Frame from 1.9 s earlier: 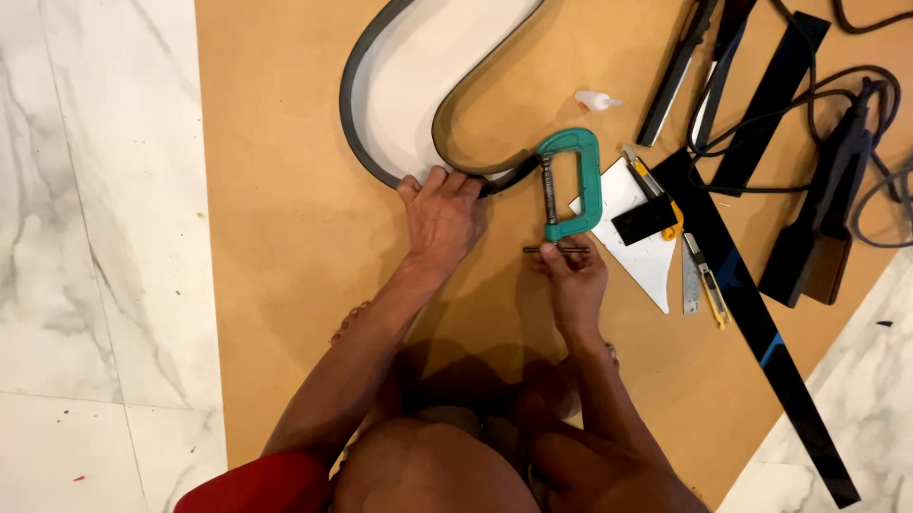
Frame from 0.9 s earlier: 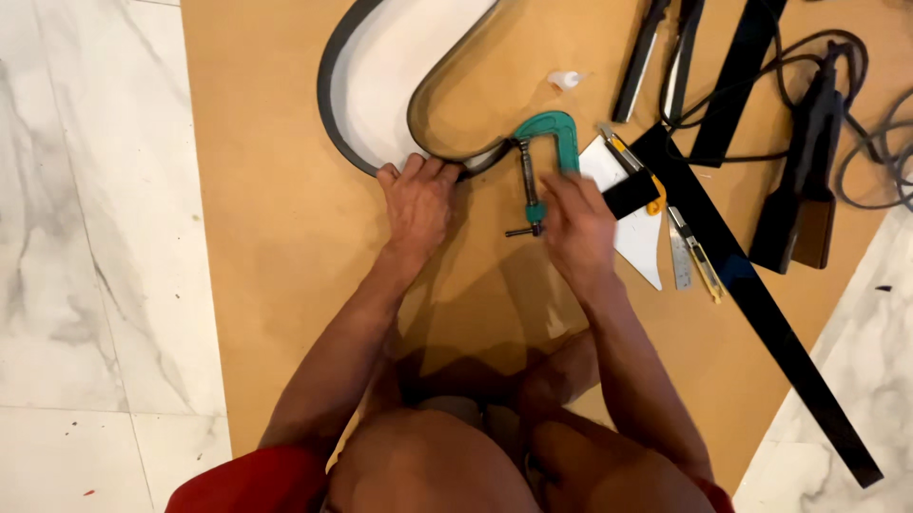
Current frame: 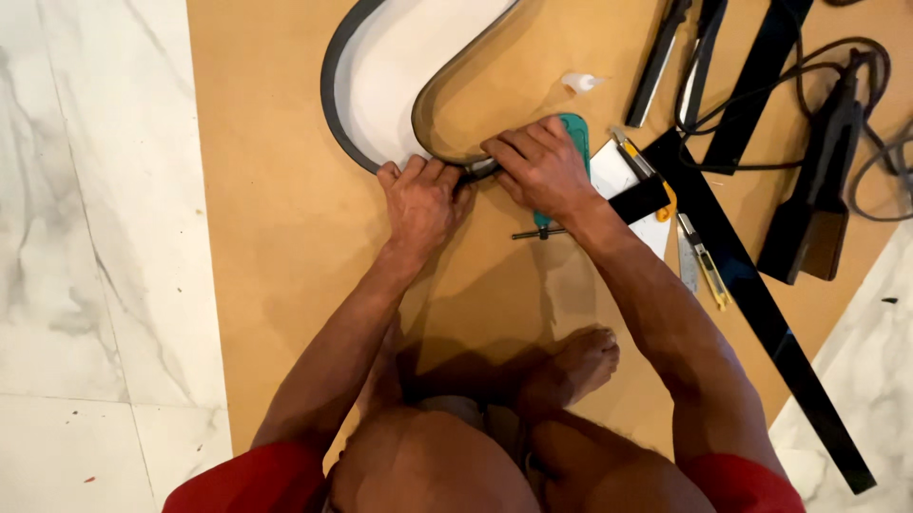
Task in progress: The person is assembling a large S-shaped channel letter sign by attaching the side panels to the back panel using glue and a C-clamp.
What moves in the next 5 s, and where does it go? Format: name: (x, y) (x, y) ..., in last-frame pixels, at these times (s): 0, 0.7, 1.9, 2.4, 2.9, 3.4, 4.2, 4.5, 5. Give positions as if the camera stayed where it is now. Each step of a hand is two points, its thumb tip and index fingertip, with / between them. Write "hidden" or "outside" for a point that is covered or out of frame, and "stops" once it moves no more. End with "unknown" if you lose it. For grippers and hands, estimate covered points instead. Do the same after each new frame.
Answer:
S-shaped black and white channel letter: (397, 63) (369, 66) (374, 88) (354, 81) (344, 85) (361, 82) (383, 83) (382, 72) (388, 74)
left hand: (468, 185)/(454, 185) (441, 207)/(423, 180) (427, 165)/(386, 115) (427, 166)/(405, 97) (462, 196)/(430, 112) (481, 196)/(429, 112) (481, 184)/(463, 141) (436, 188)/(448, 121) (439, 183)/(445, 119)
right hand: (494, 165)/(487, 146) (467, 190)/(465, 141) (507, 168)/(541, 84) (474, 193)/(513, 62) (449, 236)/(475, 108) (451, 234)/(481, 123) (469, 233)/(515, 140) (602, 170)/(683, 93) (575, 135)/(645, 73)

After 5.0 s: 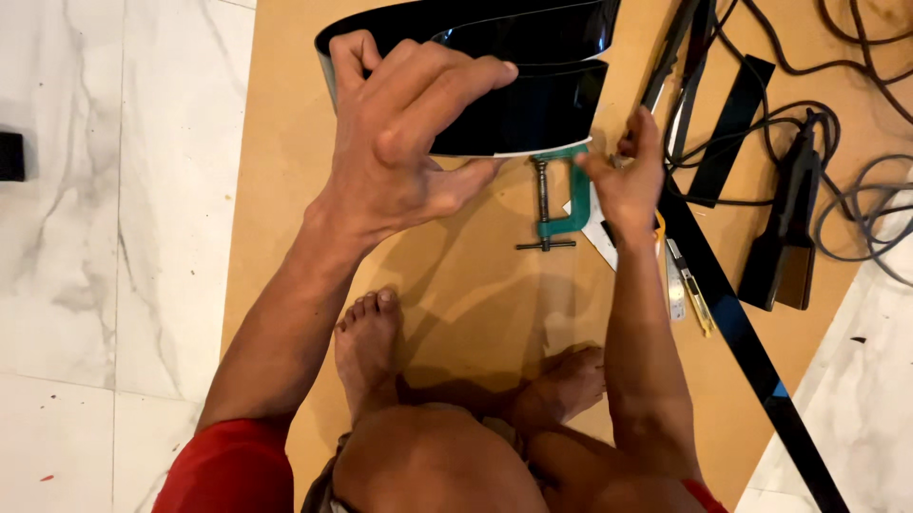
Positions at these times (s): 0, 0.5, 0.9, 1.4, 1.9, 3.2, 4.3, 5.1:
S-shaped black and white channel letter: (464, 36) (463, 59) (452, 88) (454, 124) (459, 127) (545, 128) (611, 166) (371, 68)
small white glue bottle: hidden (607, 112) (617, 196) (549, 217) (549, 224) (616, 262) hidden (678, 204)
left hand: (486, 135)/(504, 70) (480, 172)/(506, 125) (468, 211)/(503, 152) (462, 263)/(398, 213) (412, 228)/(405, 211) (420, 252)/(384, 188) (460, 289)/(358, 231) (333, 141)/(357, 134)
right hand: (580, 154)/(641, 106) (592, 127)/(599, 109) (607, 204)/(610, 186) (555, 229)/(545, 216) (551, 239)/(546, 224) (587, 269)/(608, 238) (613, 264)/(619, 253) (644, 220)/(675, 199)

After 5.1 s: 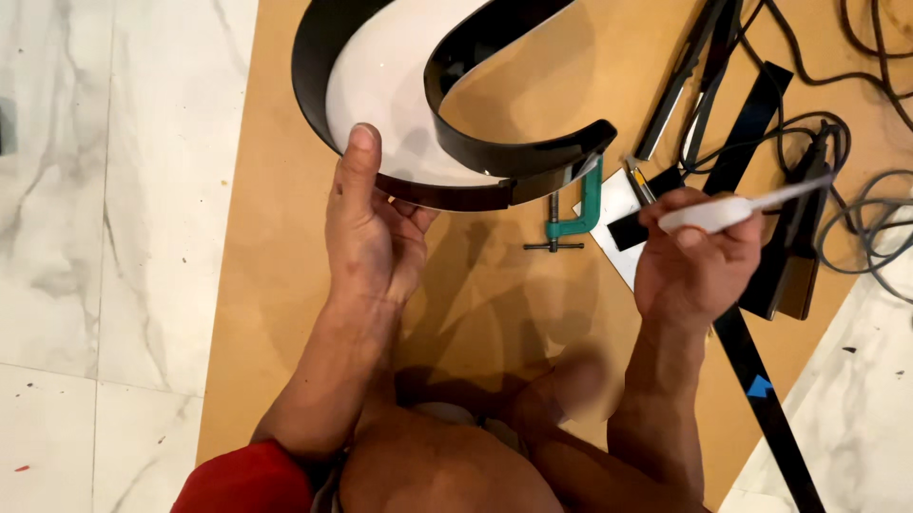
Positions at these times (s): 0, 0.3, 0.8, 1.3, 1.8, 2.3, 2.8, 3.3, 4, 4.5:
S-shaped black and white channel letter: (407, 57) (423, 58) (423, 60) (401, 46) (408, 40) (428, 70) (427, 78) (428, 84) (433, 88) (437, 94)
small white glue bottle: (709, 215) (702, 200) (656, 162) (601, 104) stops
left hand: (365, 134)/(383, 126) (379, 128)/(399, 125) (387, 115)/(385, 140) (375, 141)/(362, 127) (372, 159)/(359, 142) (397, 179)/(371, 158) (463, 212)/(445, 203) (457, 218)/(438, 220) (461, 216)/(437, 220) (457, 226)/(432, 230)
right hand: (675, 230)/(708, 210) (650, 191)/(674, 185) (593, 157)/(623, 126) (586, 110)/(594, 100) (576, 171)/(559, 159) (491, 204)/(497, 200) (479, 212)/(487, 201) (480, 217)/(488, 210) stops

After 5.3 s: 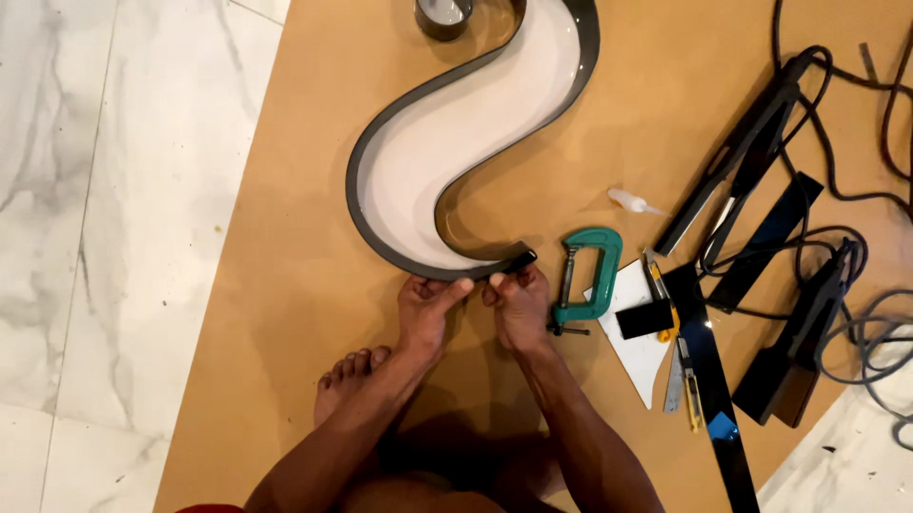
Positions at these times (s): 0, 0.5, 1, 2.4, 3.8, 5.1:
left hand: (466, 285)/(444, 277) (463, 279)/(441, 276) (462, 272)/(443, 264) (465, 269)/(439, 269) (465, 266)/(440, 267) (471, 264)/(445, 257)

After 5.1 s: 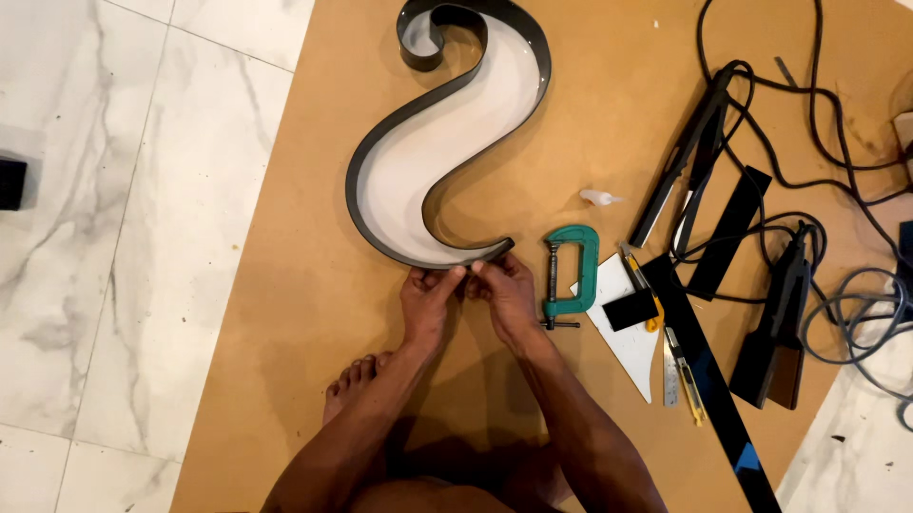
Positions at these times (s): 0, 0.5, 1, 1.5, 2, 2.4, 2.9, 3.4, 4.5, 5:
S-shaped black and white channel letter: (442, 140) (440, 139) (440, 142) (432, 143) (432, 154) (427, 153) (412, 158) (419, 150) (426, 153) (428, 154)
small white glue bottle: (598, 197) (598, 197) (598, 197) (598, 197) (598, 197) (598, 197) (598, 197) (603, 197) (477, 281) (487, 280)
left hand: (461, 267)/(437, 263) (460, 267)/(436, 263) (456, 271)/(434, 264) (407, 279)/(387, 263) (409, 303)/(377, 272) (406, 303)/(374, 273) (377, 283)/(364, 263) (385, 274)/(375, 258) (402, 285)/(374, 258) (404, 285)/(374, 253)
right hand: (471, 263)/(483, 260) (493, 253)/(503, 259) (501, 250)/(504, 257) (487, 269)/(486, 279) (486, 288)/(477, 292) (484, 289)/(472, 289) (518, 287)/(520, 279) (585, 204)/(599, 213) (496, 285)/(483, 279) (502, 287)/(479, 278)

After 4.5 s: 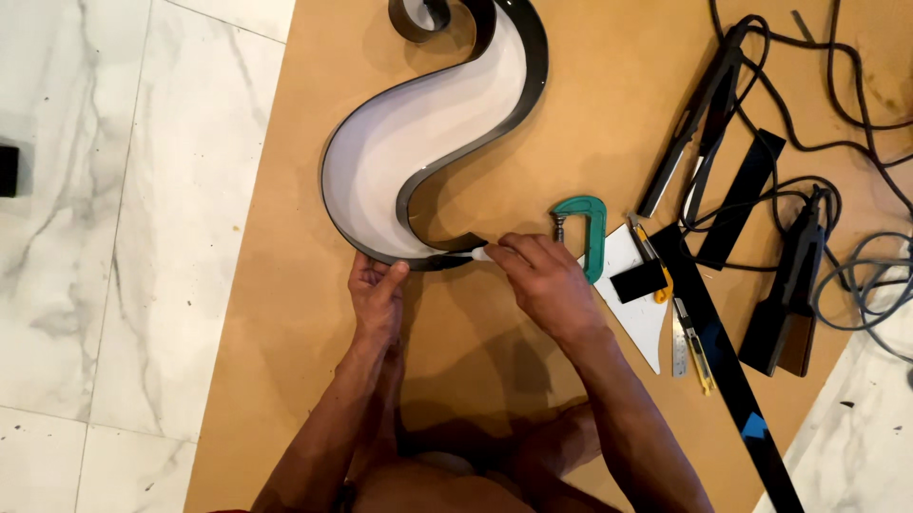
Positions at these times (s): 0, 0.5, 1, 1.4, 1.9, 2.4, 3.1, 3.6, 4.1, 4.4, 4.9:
small white glue bottle: (485, 254) (494, 252) (610, 210) (616, 166) stops
left hand: (407, 262)/(378, 235) (410, 261)/(378, 230) (401, 256)/(377, 238) (402, 254)/(382, 234) (404, 260)/(387, 242) (408, 257)/(392, 240) (454, 264)/(425, 246) (459, 262)/(426, 243) stops
right hand: (504, 258)/(491, 251) (510, 259)/(486, 251) (592, 219)/(603, 197) (596, 173)/(630, 147) (489, 263)/(483, 251) (477, 252)/(481, 250) (468, 251)/(475, 247) (468, 252)/(474, 247) (470, 248)/(475, 244) stops

